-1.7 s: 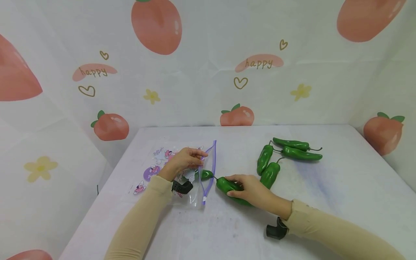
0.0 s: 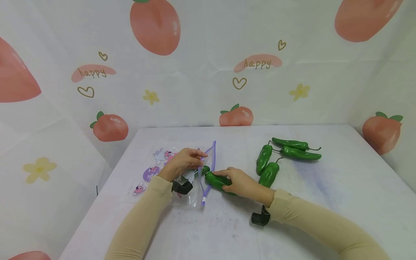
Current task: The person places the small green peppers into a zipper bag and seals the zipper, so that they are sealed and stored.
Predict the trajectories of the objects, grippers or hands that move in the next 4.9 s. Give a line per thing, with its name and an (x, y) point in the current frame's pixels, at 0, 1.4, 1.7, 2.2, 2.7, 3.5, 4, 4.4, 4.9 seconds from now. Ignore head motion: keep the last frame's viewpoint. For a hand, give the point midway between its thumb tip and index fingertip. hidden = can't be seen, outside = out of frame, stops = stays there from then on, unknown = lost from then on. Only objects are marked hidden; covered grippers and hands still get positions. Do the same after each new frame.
green pepper: (220, 182) (215, 179) (211, 178) (208, 176) (205, 177) (201, 180) (200, 181) (201, 179) (199, 177)
right hand: (215, 182) (215, 180) (214, 178) (212, 174) (208, 175) (207, 179) (206, 180) (206, 179) (213, 168)

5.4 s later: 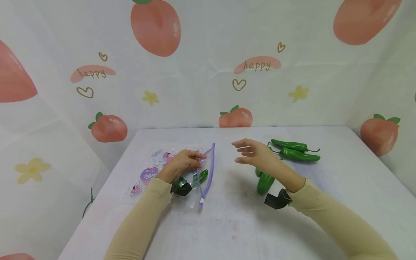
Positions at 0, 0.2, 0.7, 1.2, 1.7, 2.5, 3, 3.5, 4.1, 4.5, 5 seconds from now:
green pepper: (265, 183) (265, 183) (265, 183) (265, 183) (265, 183) (268, 179) (268, 180) (280, 179) (283, 176) (282, 179) (282, 174)
right hand: (232, 153) (246, 150) (269, 156) (279, 173) (276, 174) (267, 171) (265, 174) (275, 176) (279, 176) (279, 176) (278, 171)

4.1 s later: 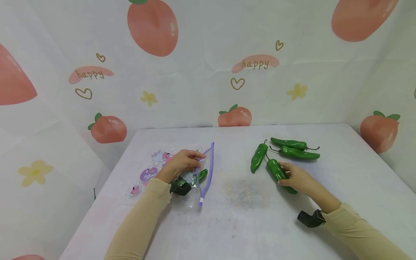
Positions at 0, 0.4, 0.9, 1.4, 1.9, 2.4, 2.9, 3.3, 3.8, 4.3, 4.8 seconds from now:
green pepper: (279, 176) (278, 178) (279, 173) (275, 166) (265, 163) (251, 171) (241, 181) (233, 184) (229, 185) (223, 183) (217, 182)
right hand: (279, 175) (278, 175) (277, 170) (273, 162) (265, 159) (250, 168) (239, 178) (231, 182) (227, 184) (222, 184) (219, 182)

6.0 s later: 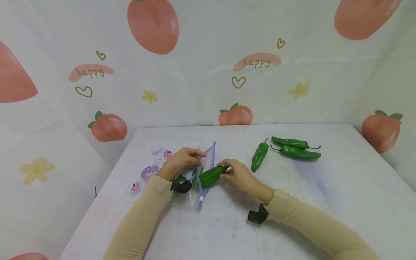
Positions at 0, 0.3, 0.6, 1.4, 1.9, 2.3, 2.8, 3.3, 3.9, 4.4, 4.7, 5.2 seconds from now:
green pepper: (211, 177) (208, 177) (205, 177) (201, 179) stops
right hand: (217, 173) (215, 173) (212, 174) (207, 174) (205, 175) (205, 176) (210, 163) (229, 143) (251, 149) (263, 153) (265, 153) (262, 151)

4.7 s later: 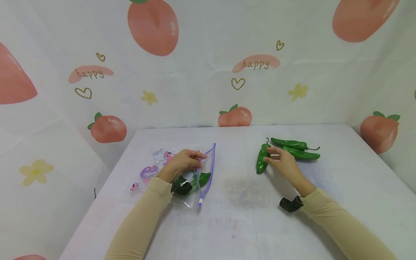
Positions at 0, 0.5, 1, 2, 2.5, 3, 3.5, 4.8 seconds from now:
green pepper: (263, 158) (261, 156) (257, 156) (256, 154) (258, 150) (257, 149) (251, 157) (232, 184)
right hand: (265, 154) (262, 152) (258, 152) (257, 154) (260, 150) (260, 149) (254, 157) (234, 185)

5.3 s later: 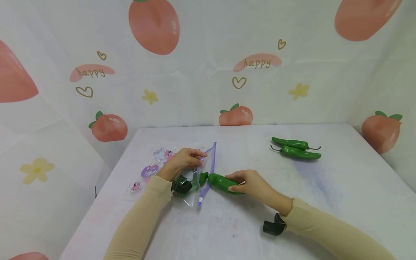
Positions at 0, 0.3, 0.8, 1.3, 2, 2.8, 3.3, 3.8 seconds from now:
green pepper: (224, 184) (220, 184) (215, 183) (213, 178) (207, 177) (202, 178) stops
right hand: (225, 185) (221, 185) (217, 187) (216, 179) (212, 175) (205, 174) stops

